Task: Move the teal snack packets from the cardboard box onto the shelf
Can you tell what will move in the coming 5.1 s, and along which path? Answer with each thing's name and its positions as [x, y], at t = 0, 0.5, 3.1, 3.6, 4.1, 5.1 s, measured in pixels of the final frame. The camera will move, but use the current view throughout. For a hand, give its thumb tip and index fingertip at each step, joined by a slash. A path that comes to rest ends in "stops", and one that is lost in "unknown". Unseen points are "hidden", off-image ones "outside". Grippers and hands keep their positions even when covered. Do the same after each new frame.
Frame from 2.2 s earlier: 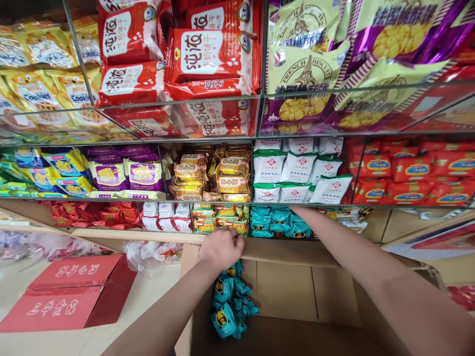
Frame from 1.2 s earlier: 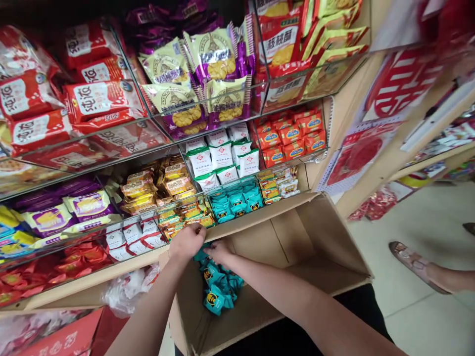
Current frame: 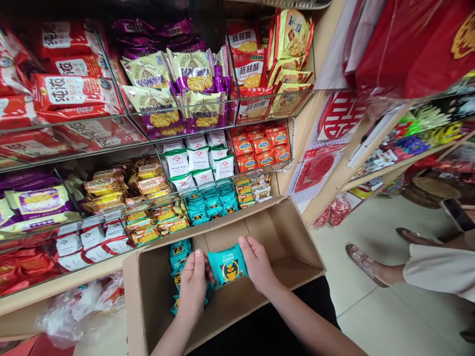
teal snack packet: [228, 266] [208, 230] hidden hidden hidden hidden
left hand: [203, 253]/[209, 264] [209, 240]/[204, 227] [166, 235]/[171, 239] [167, 234]/[170, 238] stops
right hand: [241, 239]/[246, 255] [225, 234]/[227, 232] unknown

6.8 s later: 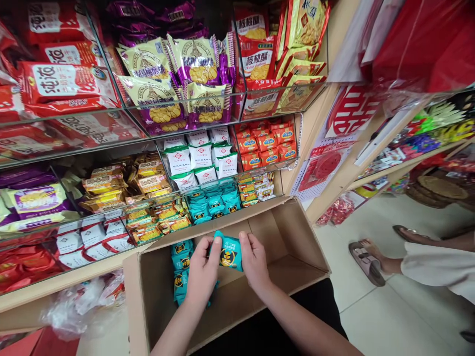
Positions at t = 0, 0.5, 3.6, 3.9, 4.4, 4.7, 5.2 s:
left hand: [219, 239]/[220, 250] [217, 246]/[219, 257] [167, 231]/[167, 239] [167, 229]/[167, 238] [169, 229]/[169, 236] [168, 232]/[169, 228] [202, 318]/[201, 309]

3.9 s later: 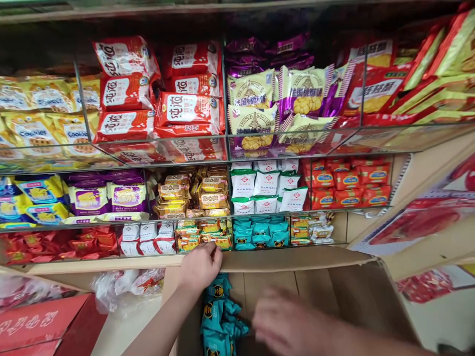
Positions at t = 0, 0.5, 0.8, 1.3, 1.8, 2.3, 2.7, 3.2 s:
teal snack packet: hidden hidden hidden outside outside [285, 328] [293, 329] [294, 302]
left hand: [218, 248]/[215, 256] [221, 249]/[217, 255] [222, 255]/[221, 247] outside/[233, 355] [244, 354]/outside [273, 310]/[270, 324] [276, 311]/[272, 319] [262, 289]/[259, 293]
right hand: [257, 318]/[253, 323] outside/[225, 325] outside/[225, 331] outside/[237, 351] outside/[245, 351] [304, 297]/[300, 316] [318, 295]/[315, 317] [304, 315]/[298, 293]

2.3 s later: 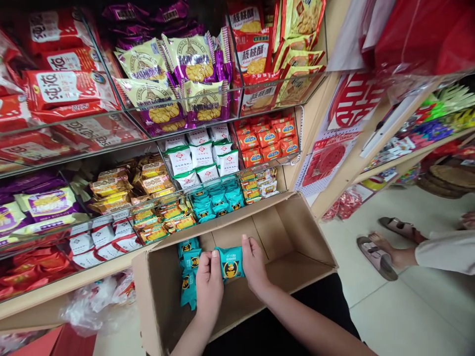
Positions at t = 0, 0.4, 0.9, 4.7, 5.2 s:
teal snack packet: [231, 263] [233, 260] [226, 240] hidden hidden
left hand: [218, 254]/[219, 265] [217, 253]/[219, 261] [201, 241]/[204, 246] unknown
right hand: [244, 238]/[245, 253] [249, 231]/[250, 247] [231, 245]/[231, 234] unknown

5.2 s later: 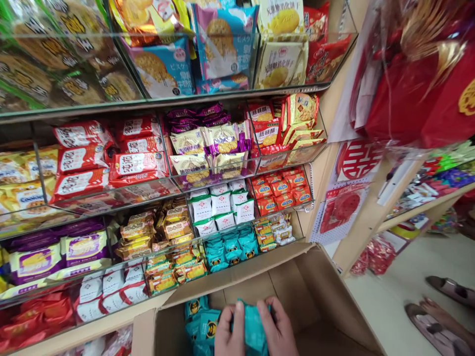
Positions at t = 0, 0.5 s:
teal snack packet: [253, 327] [256, 311]
left hand: [245, 303]/[243, 321] [244, 296]/[247, 312]
right hand: [259, 301]/[261, 315] [269, 280]/[270, 300]

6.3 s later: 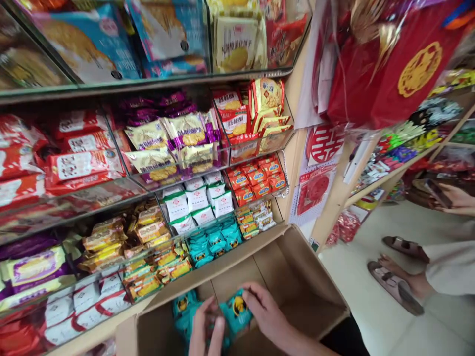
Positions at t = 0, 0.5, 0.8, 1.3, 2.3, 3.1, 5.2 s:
teal snack packet: [237, 311] [238, 310] [238, 308] [242, 311] [238, 311] [210, 257] hidden
right hand: [244, 293]/[238, 296] [249, 286]/[252, 302] [254, 281]/[255, 299] [248, 278]/[255, 295] [244, 304]/[246, 300] [229, 270]/[234, 264] unknown

